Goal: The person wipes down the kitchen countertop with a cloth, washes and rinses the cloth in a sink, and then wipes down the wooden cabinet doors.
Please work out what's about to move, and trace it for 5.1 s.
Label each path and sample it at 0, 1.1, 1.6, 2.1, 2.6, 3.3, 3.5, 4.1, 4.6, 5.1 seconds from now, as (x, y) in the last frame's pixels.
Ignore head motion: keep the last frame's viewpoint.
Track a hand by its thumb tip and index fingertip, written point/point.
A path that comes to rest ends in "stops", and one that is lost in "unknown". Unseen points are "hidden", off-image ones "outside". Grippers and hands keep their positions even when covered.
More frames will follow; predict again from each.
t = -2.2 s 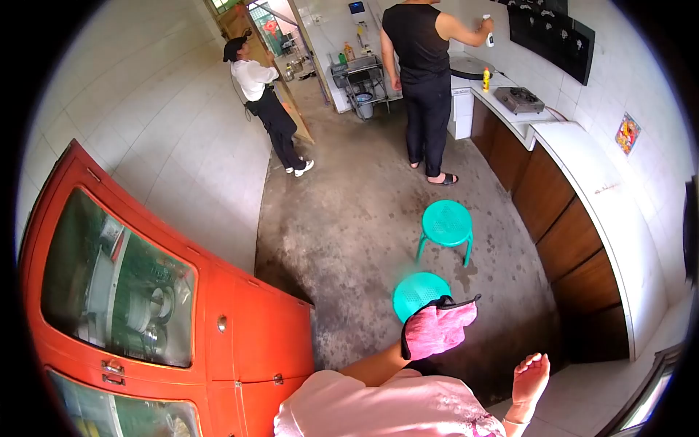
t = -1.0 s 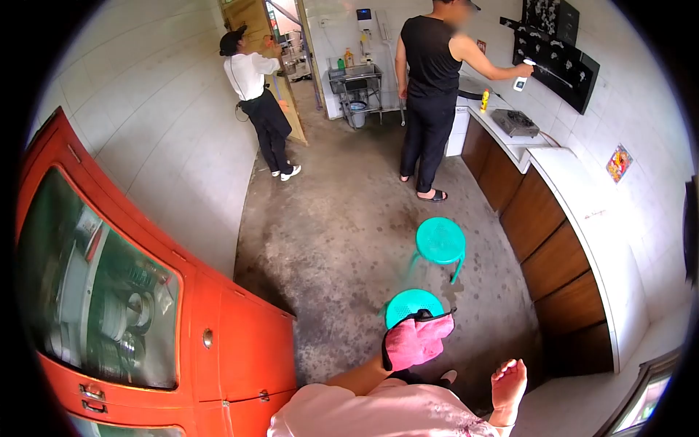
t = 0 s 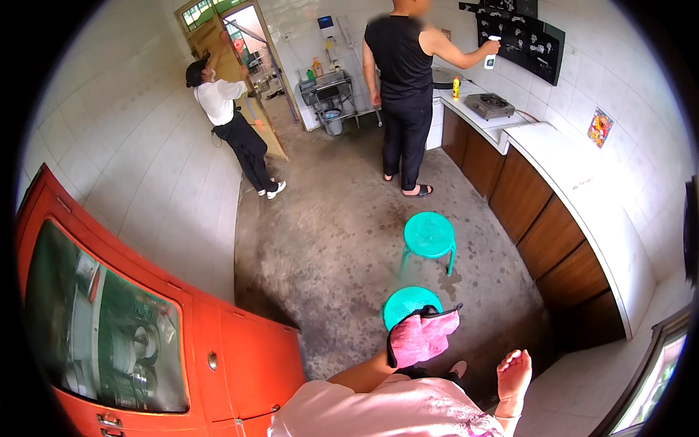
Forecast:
pink cloth with dark trim: (422, 336) (406, 334) (412, 335) (413, 336) (417, 336) (417, 334) (418, 334) (416, 336) (419, 334) (527, 314)
left hand: (427, 311)/(445, 316) (408, 309)/(426, 311) (415, 314)/(442, 312) (423, 325)/(440, 320) (436, 339)/(446, 327) (431, 327)/(446, 319) (435, 334)/(447, 321) (438, 343)/(448, 323) (445, 330)/(450, 323) (545, 314)/(546, 305)
right hand: (526, 347)/(517, 354) (513, 335)/(503, 344) (514, 337)/(505, 346) (514, 342)/(504, 350) (515, 341)/(504, 349) (513, 344)/(502, 350) (514, 341)/(503, 348) (511, 344)/(499, 350) (514, 347)/(501, 352) (547, 334)/(538, 328)

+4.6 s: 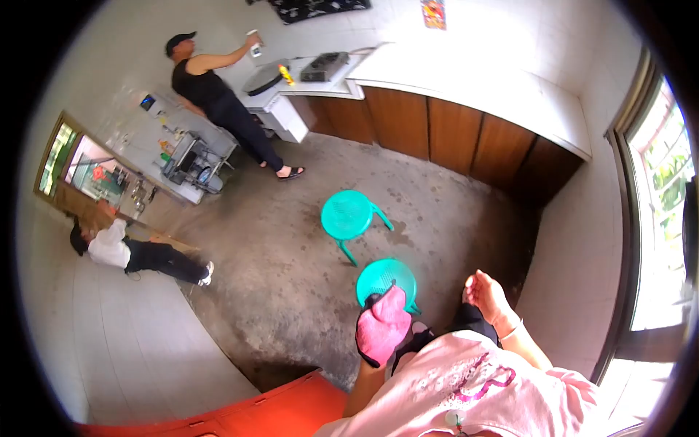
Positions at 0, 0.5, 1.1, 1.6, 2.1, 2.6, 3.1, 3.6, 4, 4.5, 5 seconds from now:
pink cloth with dark trim: (382, 326) (467, 234) (548, 177) (554, 166) (572, 165) (563, 161) (540, 141) (530, 146) (543, 155) (542, 143) (514, 195)
left hand: (402, 305)/(400, 296) (485, 219)/(481, 209) (524, 175)/(522, 165) (512, 128)/(512, 121) (511, 111)/(511, 105) (509, 110)/(507, 105) (510, 112)/(507, 105) (505, 109)/(502, 103) (508, 111)/(505, 103) (492, 98)/(491, 95) (497, 101)/(497, 97)
right hand: (479, 267)/(470, 283) (504, 232)/(491, 233) (559, 172)/(545, 167) (566, 163)/(558, 160) (565, 160)/(566, 159) (560, 157)/(564, 154) (535, 139)/(539, 136) (525, 150)/(528, 145) (546, 156)/(550, 154) (541, 150)/(545, 144) (525, 194)/(517, 189)

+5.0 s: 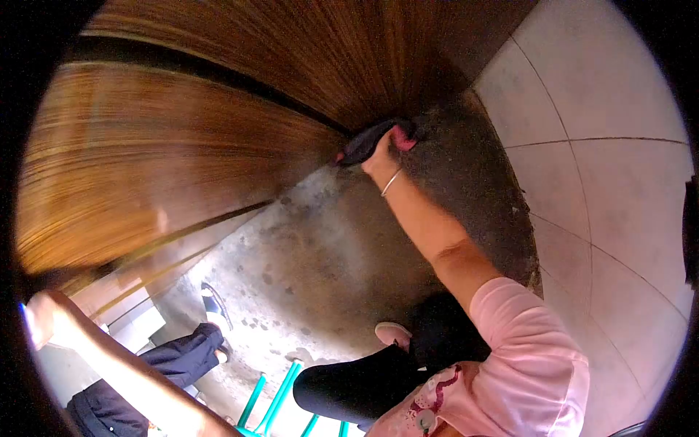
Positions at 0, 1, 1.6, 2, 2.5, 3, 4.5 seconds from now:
pink cloth with dark trim: (375, 142) (335, 157) (82, 172) (65, 227) (269, 191) (250, 180) (291, 114)
right hand: (394, 117)/(368, 117) (334, 144)/(312, 159) (96, 146)/(50, 169) unknown

